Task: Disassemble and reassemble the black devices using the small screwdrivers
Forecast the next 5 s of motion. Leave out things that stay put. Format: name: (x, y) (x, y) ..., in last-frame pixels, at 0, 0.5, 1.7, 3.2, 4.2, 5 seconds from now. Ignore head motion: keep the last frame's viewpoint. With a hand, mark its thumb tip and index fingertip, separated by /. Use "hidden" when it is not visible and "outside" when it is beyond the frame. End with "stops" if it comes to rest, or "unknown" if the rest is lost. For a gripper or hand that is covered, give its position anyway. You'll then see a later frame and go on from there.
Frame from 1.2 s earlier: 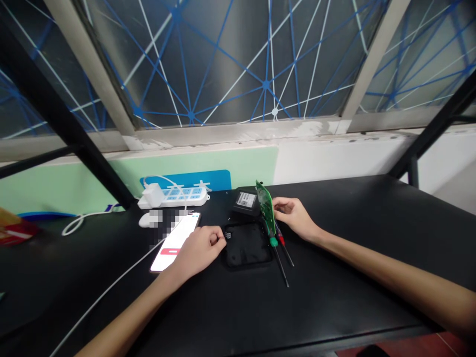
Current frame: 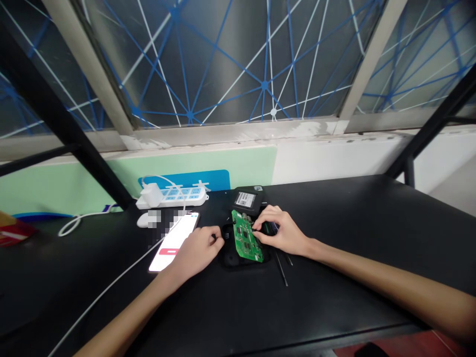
green circuit board: (246, 237) (245, 242) (245, 245) (245, 248) hidden hidden
black device cover with white label: (245, 202) (245, 202) (245, 202) (243, 208) (244, 246) (244, 247)
right hand: (256, 233)/(256, 232) (257, 236)/(256, 234) (258, 236)/(257, 235) (243, 224)/(243, 198) (254, 275)/(242, 234) (254, 272)/(241, 235)

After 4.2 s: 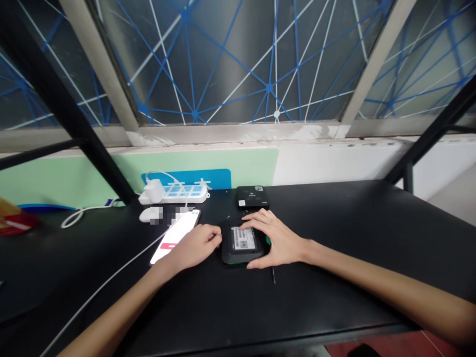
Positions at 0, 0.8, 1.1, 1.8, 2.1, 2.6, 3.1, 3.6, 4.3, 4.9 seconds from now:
small screwdriver with red and purple handle: (277, 237) (277, 237) (277, 237) (277, 237) (277, 237) (277, 237) (277, 237) (277, 237) (276, 236) (279, 218)
left hand: (219, 237)/(216, 249) (216, 235)/(214, 245) (217, 230)/(218, 233) (236, 255)/(227, 221) (236, 256)/(227, 220) (237, 258)/(227, 221) (236, 257)/(226, 221) (233, 261)/(227, 227) stops
right hand: (251, 271)/(241, 231) (252, 268)/(240, 232) (248, 262)/(235, 226) (249, 259)/(234, 232) (251, 258)/(234, 233) (250, 256)/(234, 239) (250, 257)/(235, 238) (277, 220)/(268, 212) (275, 221)/(277, 223) (279, 198)/(277, 198)

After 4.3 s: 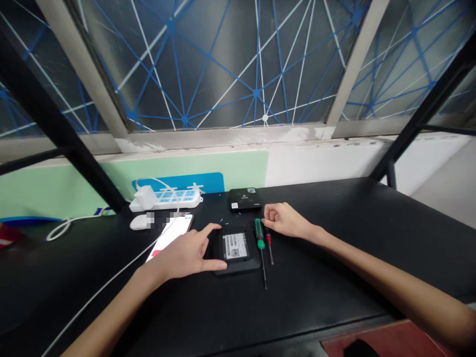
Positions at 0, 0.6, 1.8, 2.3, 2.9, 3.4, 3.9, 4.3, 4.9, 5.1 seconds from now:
black device cover with white label: (236, 249) (236, 249) (236, 248) (236, 248) (230, 242) (230, 241) (231, 241) stops
small screwdriver with red and purple handle: (269, 237) (270, 219) (245, 218) (241, 217) (244, 211) (243, 215) (240, 217) (239, 218) (246, 212) (245, 217)
left hand: (224, 265)/(221, 230) (225, 265)/(221, 230) (225, 266)/(221, 231) (225, 265)/(221, 231) (221, 255)/(215, 225) (220, 255)/(216, 225) (222, 254)/(217, 223) stops
right hand: (267, 222)/(269, 224) (270, 199)/(268, 200) (259, 213)/(260, 212) (256, 216)/(256, 214) (260, 206)/(262, 207) (257, 211)/(258, 210) (254, 214)/(254, 212) (253, 213)/(252, 212) (262, 204)/(261, 204) (261, 205)/(261, 207)

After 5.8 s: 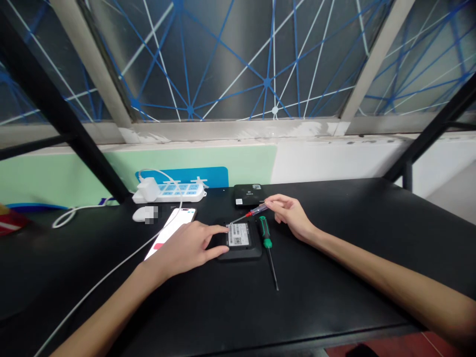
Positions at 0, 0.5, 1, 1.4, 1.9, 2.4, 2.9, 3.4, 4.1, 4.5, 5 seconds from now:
small screwdriver with red and purple handle: (251, 213) (244, 213) (243, 214) (254, 211) (261, 209) (265, 208) (260, 207) (247, 220) (252, 216) (253, 216) (258, 215)
right hand: (267, 203)/(266, 204) (262, 207)/(260, 206) (262, 207)/(260, 207) (268, 199)/(270, 201) (275, 194)/(276, 195) (277, 191)/(279, 194) (275, 194)/(276, 196) (263, 209)/(262, 208) (267, 203)/(268, 204) (267, 202)/(268, 204) (271, 198)/(270, 201)

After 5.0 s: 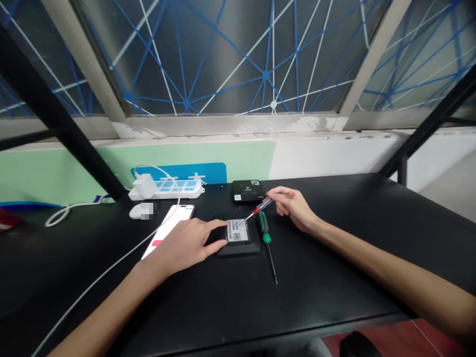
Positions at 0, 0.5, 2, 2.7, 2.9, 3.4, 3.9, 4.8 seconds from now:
small screwdriver with red and purple handle: (257, 210) (259, 219) (257, 219) (258, 221) (259, 223) (259, 212) (253, 210) (259, 208)
left hand: (224, 240)/(227, 225) (225, 240)/(227, 226) (234, 258)/(245, 242) (232, 253)/(240, 245) (232, 254)/(240, 244) (226, 231)/(213, 226) (217, 224)/(221, 219) (224, 226)/(229, 218)

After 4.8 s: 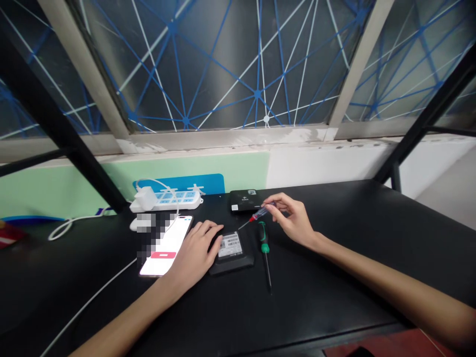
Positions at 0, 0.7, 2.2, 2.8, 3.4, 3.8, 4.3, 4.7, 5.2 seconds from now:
small screwdriver with red and purple handle: (254, 218) (244, 210) stops
left hand: (220, 237)/(226, 229) (225, 228)/(233, 222) (222, 232)/(232, 222) stops
right hand: (268, 206)/(266, 205) (242, 216)/(236, 210) (239, 220)/(239, 218) stops

